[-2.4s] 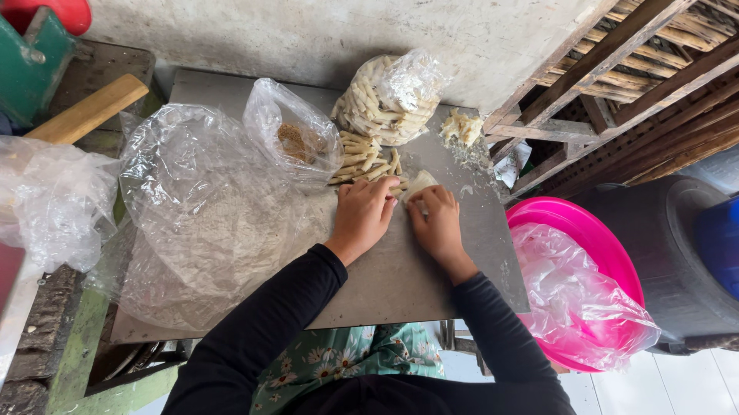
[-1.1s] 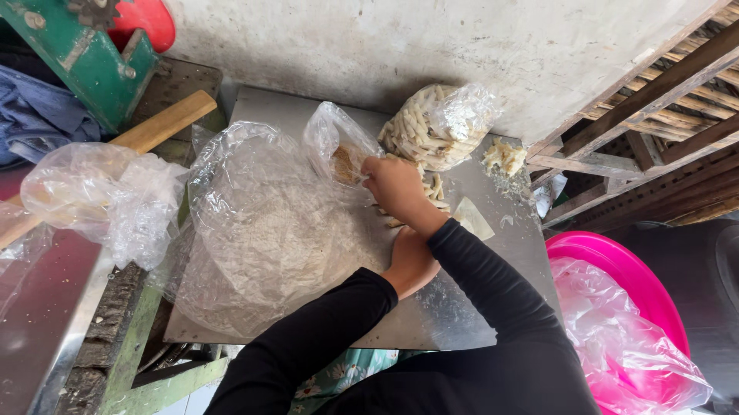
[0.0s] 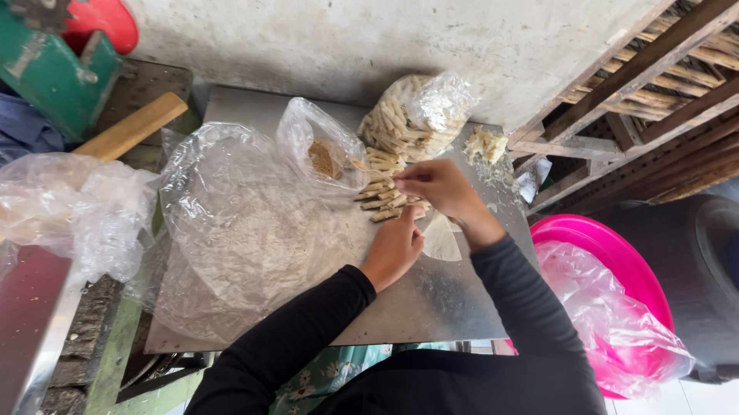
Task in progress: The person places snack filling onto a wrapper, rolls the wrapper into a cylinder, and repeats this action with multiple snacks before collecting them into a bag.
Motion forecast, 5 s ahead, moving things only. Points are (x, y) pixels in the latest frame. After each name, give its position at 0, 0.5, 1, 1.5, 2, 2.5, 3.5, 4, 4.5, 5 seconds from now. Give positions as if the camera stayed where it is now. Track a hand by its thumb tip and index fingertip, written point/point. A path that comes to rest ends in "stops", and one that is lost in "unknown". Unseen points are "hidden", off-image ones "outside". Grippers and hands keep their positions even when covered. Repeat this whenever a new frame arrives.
thin triangular pastry wrapper: (440, 240) (437, 246) (438, 247) (431, 255) (437, 243) stops
small clear plastic spoon: (374, 173) (452, 254) (463, 254) (358, 169) hidden hidden hidden hidden hidden hidden
left hand: (421, 237)/(420, 209) (418, 244)/(416, 213) (419, 240)/(417, 216) (422, 242)/(417, 230) (428, 244)/(428, 213) (426, 243)/(425, 213) (426, 251)/(437, 226) stops
right hand: (399, 186)/(398, 183) (472, 265)/(469, 257) (489, 268)/(482, 259) (373, 169)/(375, 161) (462, 233)/(463, 228) (452, 257)/(450, 248) (438, 253)/(436, 247) (439, 249)/(438, 244) (437, 257)/(443, 250) (442, 248)/(445, 242)

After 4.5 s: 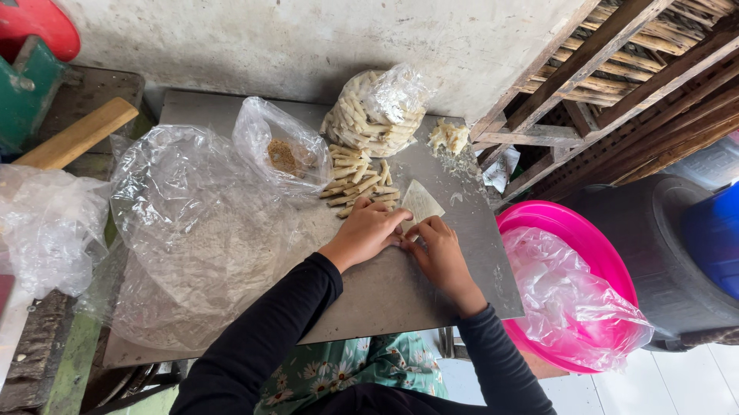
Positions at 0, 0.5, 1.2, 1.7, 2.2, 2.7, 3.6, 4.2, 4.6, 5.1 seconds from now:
thin triangular pastry wrapper: (405, 231) (407, 231) (409, 228) (403, 231) (403, 233) (402, 234) (403, 228) (408, 214) (387, 206) (374, 192)
left hand: (395, 232)/(407, 217) (396, 225)/(409, 213) (405, 231)/(414, 212) (398, 227)/(409, 208) (403, 237)/(406, 219) (399, 237)/(405, 218) (402, 233)/(406, 216) (404, 228)/(404, 202) (387, 194)/(380, 169) (370, 175)/(362, 160)
right hand: (406, 245)/(411, 237) (410, 235)/(413, 230) (416, 237)/(416, 230) (411, 235)/(416, 230) (409, 241)/(412, 232) (406, 241)/(409, 230) (409, 237)/(409, 230) (416, 209)/(419, 205) (422, 208)/(423, 206) (412, 219)/(414, 213)

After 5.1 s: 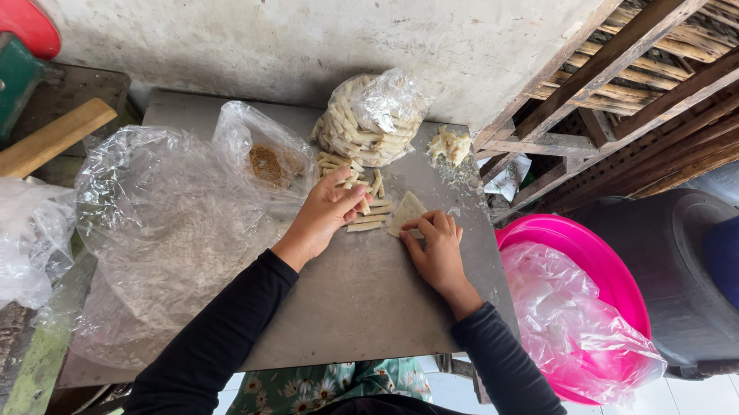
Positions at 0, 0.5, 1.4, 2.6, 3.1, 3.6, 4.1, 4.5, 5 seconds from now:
thin triangular pastry wrapper: (408, 214) (410, 212) (410, 222) (416, 212) (408, 247) hidden hidden hidden (397, 243)
small clear plastic spoon: hidden hidden hidden hidden hidden hidden hidden (291, 160) (388, 210)
left hand: (358, 187)/(353, 169) (367, 200)/(365, 156) (381, 236)/(401, 216) (389, 221)/(408, 204) (397, 248)/(401, 220) (388, 240)/(387, 240) (388, 241)/(383, 248) (391, 240)/(383, 241) (387, 244)/(388, 220)
right hand: (402, 235)/(405, 229) (403, 232)/(405, 227) (437, 248)/(423, 243) (445, 229)/(437, 223) (442, 213)/(437, 205) (307, 174)/(311, 160) (303, 165)/(304, 161) (307, 167)/(310, 166) (405, 214)/(401, 208)

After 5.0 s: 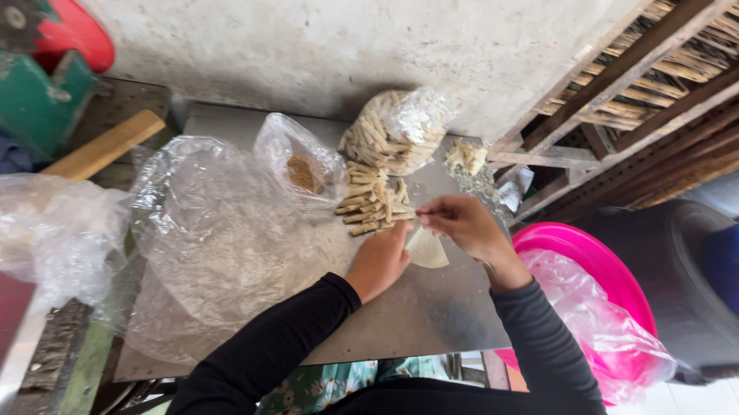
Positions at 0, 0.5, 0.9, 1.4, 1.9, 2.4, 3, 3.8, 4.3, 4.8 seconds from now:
small clear plastic spoon: (408, 217) (441, 261) (438, 254) (447, 263) (375, 194) hidden hidden hidden hidden hidden
left hand: (406, 250)/(408, 226) (405, 251)/(406, 227) (405, 250)/(407, 228) (408, 246)/(405, 229) (409, 252)/(410, 230) (413, 252)/(413, 226) (414, 250)/(413, 223) (412, 250)/(422, 239) (411, 246)/(414, 230) (409, 247)/(419, 234)
right hand: (424, 221)/(420, 215) (464, 277)/(459, 271) (460, 266)/(458, 259) (485, 284)/(471, 270) (384, 193)/(386, 193) (450, 208)/(446, 203) (433, 256)/(432, 245) (419, 269)/(420, 253) (419, 248)/(421, 243) (418, 262)/(425, 255)

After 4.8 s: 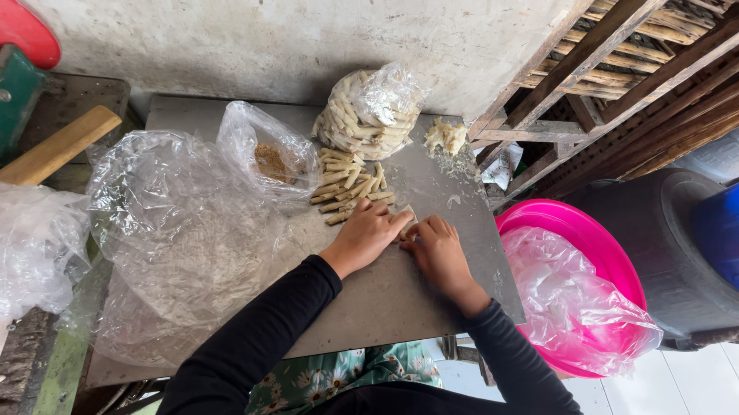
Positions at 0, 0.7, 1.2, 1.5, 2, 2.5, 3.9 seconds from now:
left hand: (397, 229)/(406, 216) (395, 221)/(407, 204) (402, 216)/(400, 200) (402, 218)/(404, 205) (403, 214)/(406, 197) (399, 208)/(404, 194) (365, 143)/(351, 120)
right hand: (407, 243)/(413, 236) (410, 235)/(413, 226) (408, 222)/(414, 218) (411, 228)/(415, 219) (414, 222)/(415, 215) (411, 214)/(413, 208) (413, 193)/(408, 192)

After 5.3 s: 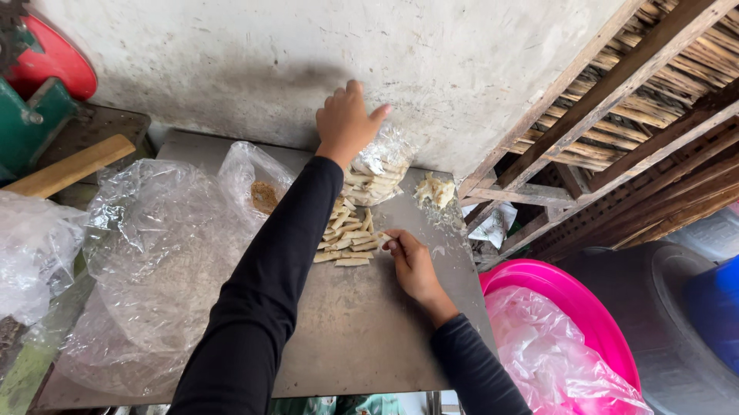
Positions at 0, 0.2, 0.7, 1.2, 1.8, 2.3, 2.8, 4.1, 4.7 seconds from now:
clear plastic bag of rolled snacks: (374, 165) (374, 163) (376, 165) (375, 159) (372, 146) (374, 149) (378, 149) (371, 163) (372, 158)
bunch of rolled snacks: (348, 227) (348, 227) (348, 227) (348, 227) (333, 227) (335, 228) (337, 220) (382, 104) (370, 119)
left hand: (387, 110)/(357, 91) (377, 141)/(357, 107) (363, 127)/(360, 110) (371, 165)/(375, 128) (388, 104)/(377, 66) (367, 128)/(357, 147) (375, 134)/(364, 97) (366, 119)/(364, 79) (359, 108)/(359, 69)
right hand: (392, 242)/(387, 233) (390, 243)/(386, 228) (371, 254)/(376, 231) (363, 258)/(369, 231) (338, 218)/(333, 200) (321, 244)/(315, 203) (329, 245)/(329, 200) (371, 121)/(390, 92) (366, 130)/(371, 98)

